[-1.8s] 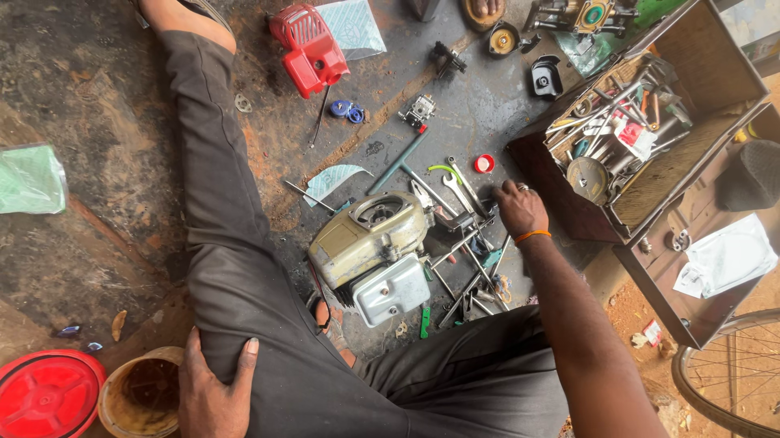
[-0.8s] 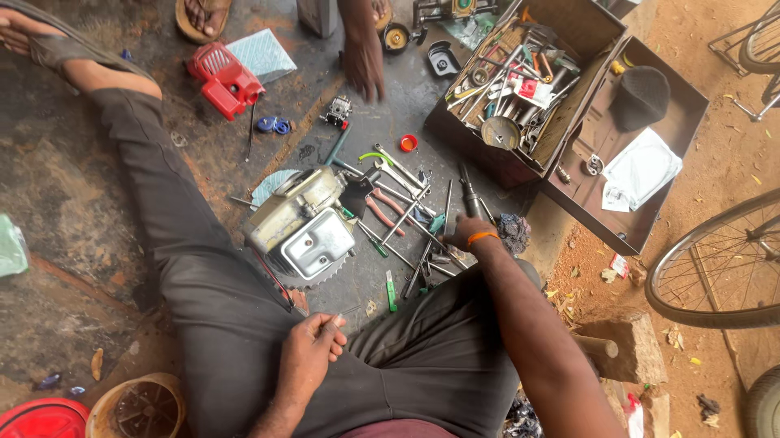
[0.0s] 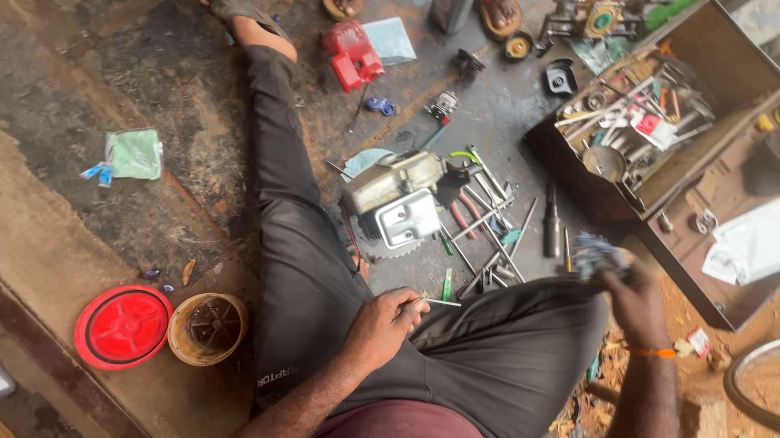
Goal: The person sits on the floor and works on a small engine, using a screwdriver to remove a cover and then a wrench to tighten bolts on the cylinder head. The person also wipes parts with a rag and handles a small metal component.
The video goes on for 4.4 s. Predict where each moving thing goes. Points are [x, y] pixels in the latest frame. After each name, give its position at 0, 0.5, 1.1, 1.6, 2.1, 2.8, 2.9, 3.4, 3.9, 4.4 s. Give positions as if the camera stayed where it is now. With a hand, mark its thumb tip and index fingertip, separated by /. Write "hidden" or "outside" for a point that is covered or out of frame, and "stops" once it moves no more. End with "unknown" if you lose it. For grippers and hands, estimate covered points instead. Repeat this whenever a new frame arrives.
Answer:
dirty multicoloured rag: [597, 257] [457, 305] [465, 287] [433, 268] stops
thin metal hex key: [439, 302] [383, 288] [406, 290] [426, 291] hidden hidden hidden hidden [458, 238] [443, 240]
left hand: [421, 306]/[425, 310] [372, 296]/[370, 295] [393, 317]/[394, 314] [428, 291]/[425, 288] [383, 255]/[376, 260] [370, 255]/[323, 210] [401, 255]/[351, 193] [435, 263]/[403, 174] [448, 248]/[401, 175] [453, 249]/[404, 177]
right hand: [592, 258]/[589, 244] [468, 316]/[463, 298] [456, 301]/[461, 267] [433, 302]/[435, 278] [447, 254]/[450, 244] [461, 253]/[444, 235] [468, 255]/[443, 232] [467, 249]/[446, 228] [459, 243]/[464, 239] [459, 280]/[446, 236]

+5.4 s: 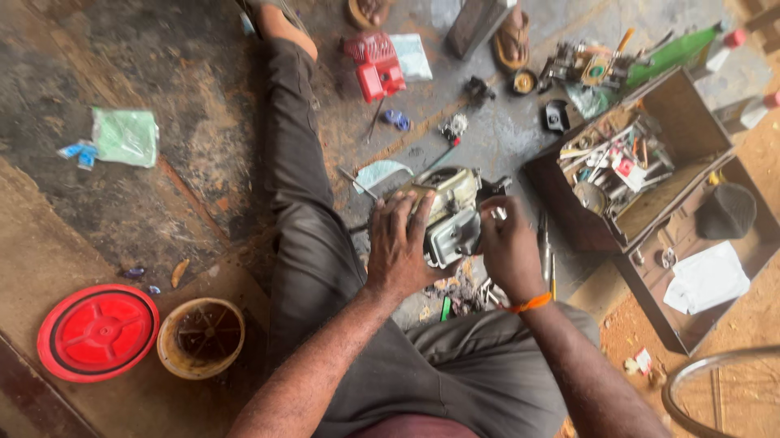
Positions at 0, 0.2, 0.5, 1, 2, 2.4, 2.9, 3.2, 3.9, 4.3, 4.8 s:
thin metal hex key: hidden hidden hidden hidden [464, 256] [468, 257] [477, 244] [473, 242] [474, 242] stops
left hand: [460, 264]/[428, 194] [464, 261]/[427, 191] [463, 261]/[428, 194] [463, 263]/[425, 196] [463, 258]/[425, 194] [451, 281]/[429, 185] [431, 255]/[473, 197] [454, 265]/[461, 197] [457, 262]/[450, 197] [464, 255]/[452, 196] [453, 265]/[450, 198]
right hand: [483, 216]/[484, 207] [475, 257]/[469, 221] [482, 253]/[478, 227] [468, 261]/[481, 269] [466, 268]/[472, 259] [469, 271]/[475, 267] [492, 260]/[487, 244] [477, 251]/[484, 244] [503, 253]/[500, 246] [483, 248]/[481, 235] [480, 246]/[477, 228]

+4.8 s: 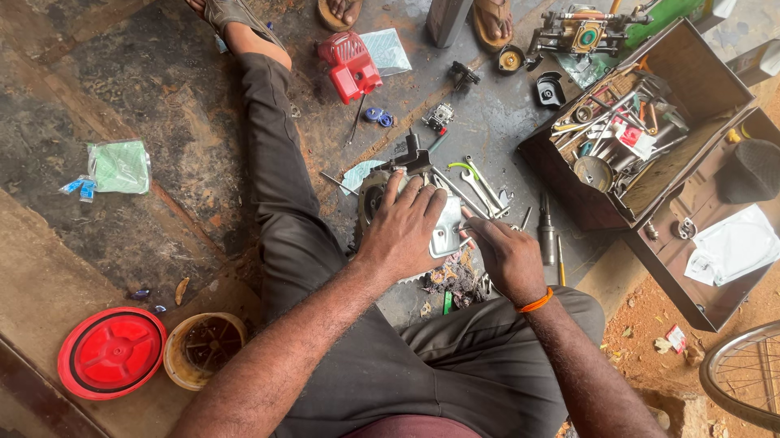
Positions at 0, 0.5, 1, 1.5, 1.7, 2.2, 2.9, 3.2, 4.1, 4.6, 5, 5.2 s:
left hand: [448, 258]/[436, 191] [446, 261]/[437, 190] [447, 261]/[437, 189] [446, 264]/[437, 195] [443, 254]/[437, 196] [447, 254]/[440, 198] [453, 249]/[438, 191] [447, 253]/[438, 186] [456, 245]/[443, 186] [452, 246]/[443, 187] [447, 233]/[445, 188] [444, 229]/[447, 184]
right hand: [473, 237]/[469, 218] [474, 234]/[468, 219] [472, 241]/[465, 222] [472, 235]/[467, 224] [468, 237]/[467, 229] [467, 242]/[466, 239] [487, 247]/[483, 239] [465, 235]/[464, 225] [463, 237]/[461, 228] [462, 237]/[463, 236] [464, 242]/[467, 245] [460, 237]/[463, 235]

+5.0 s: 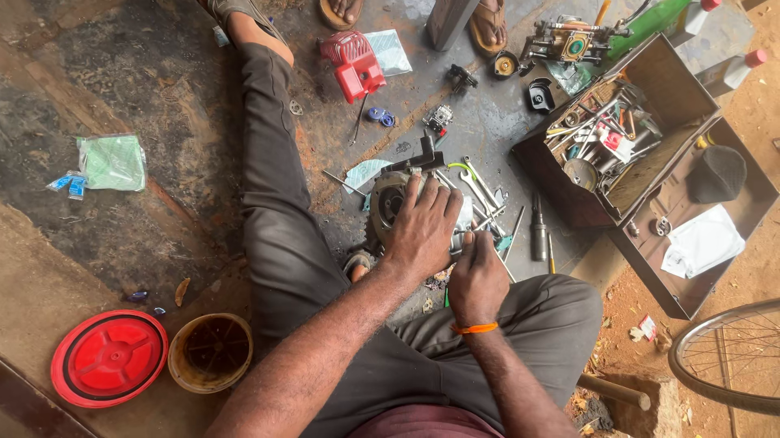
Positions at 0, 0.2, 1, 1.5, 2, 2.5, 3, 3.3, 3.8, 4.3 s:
small engine with silver muffler: [418, 213] [419, 214] [423, 201] [416, 224] [442, 332] [429, 355] [426, 308] [417, 239] [418, 228] [420, 232]
left hand: [450, 232]/[450, 188] [448, 227]/[452, 184] [447, 229]/[431, 153] [378, 179]/[360, 148] [423, 314]/[411, 255] [414, 320]/[431, 284] [386, 219]/[443, 228] [368, 204]/[365, 191] [387, 218]/[373, 191] [318, 268]/[264, 254]
right hand: [468, 240]/[469, 242] [466, 235]/[467, 233] [460, 231]/[466, 222] [476, 223]/[461, 213] [496, 336]/[476, 264] [439, 381]/[443, 301] [433, 330]/[449, 271] [431, 267]/[449, 221] [423, 265]/[452, 211] [536, 293]/[586, 273]

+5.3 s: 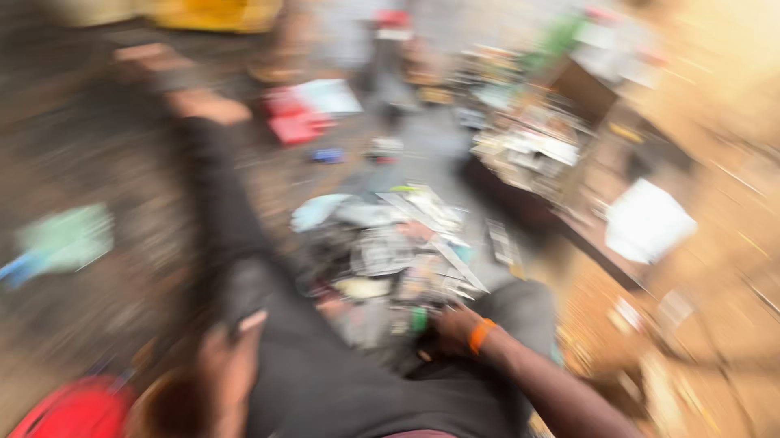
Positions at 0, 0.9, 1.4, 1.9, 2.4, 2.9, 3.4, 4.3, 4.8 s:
dirty multicoloured rag: [420, 280] [420, 280] [408, 293] [413, 339] [415, 347] [450, 271] [478, 275] [407, 285] [424, 262]
round black recoil starter cover: [431, 94] [431, 94] [431, 94] [431, 94] [431, 94] [431, 94] [384, 188] [399, 257] [407, 295]
left hand: [262, 312]/[240, 323] [246, 288]/[213, 292] [256, 284]/[237, 277] [379, 323]/[400, 327] [403, 328]/[421, 325] [342, 221]/[335, 204] [364, 173]/[386, 146] [373, 257]/[429, 260] [404, 268]/[413, 265]
right hand: [411, 356]/[414, 319] [400, 346]/[407, 322] [392, 286]/[393, 264] [426, 323]/[414, 304] [423, 341]/[410, 309] [443, 253]/[444, 244] [492, 251]/[475, 238] [411, 313]/[411, 272] [414, 300]/[435, 266]

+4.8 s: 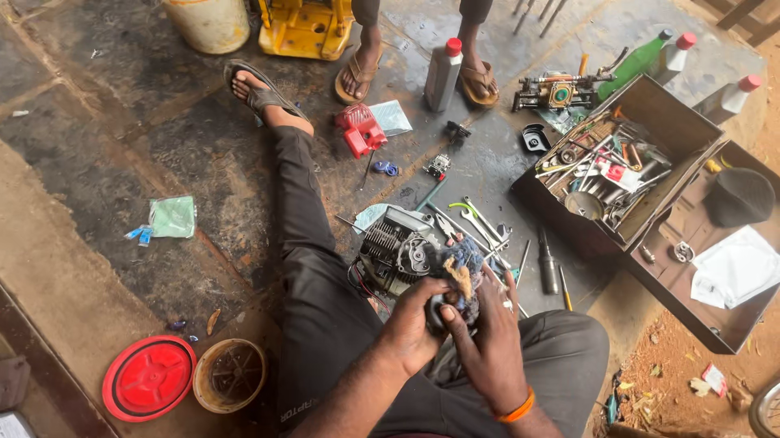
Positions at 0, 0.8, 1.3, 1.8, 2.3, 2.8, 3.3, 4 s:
dirty multicoloured rag: [459, 270] [492, 306] [457, 308] [462, 306] [462, 306] hidden hidden hidden
round black recoil starter cover: [448, 311] [443, 304] [439, 313] [430, 287] [443, 259] [429, 262] [432, 265] [434, 269]
left hand: [444, 279]/[454, 278] [426, 277]/[435, 273] [423, 281]/[431, 270] [410, 266]/[412, 256] [416, 262]/[394, 242] [418, 259]/[400, 263] [411, 250]/[403, 262] [409, 248]/[405, 260]
right hand: [449, 311]/[474, 280] [495, 305]/[496, 268] [481, 307]/[499, 288] [440, 324]/[465, 261] [437, 285]/[433, 230] [409, 273]/[411, 231] [416, 288]/[420, 234] [403, 282]/[429, 242]

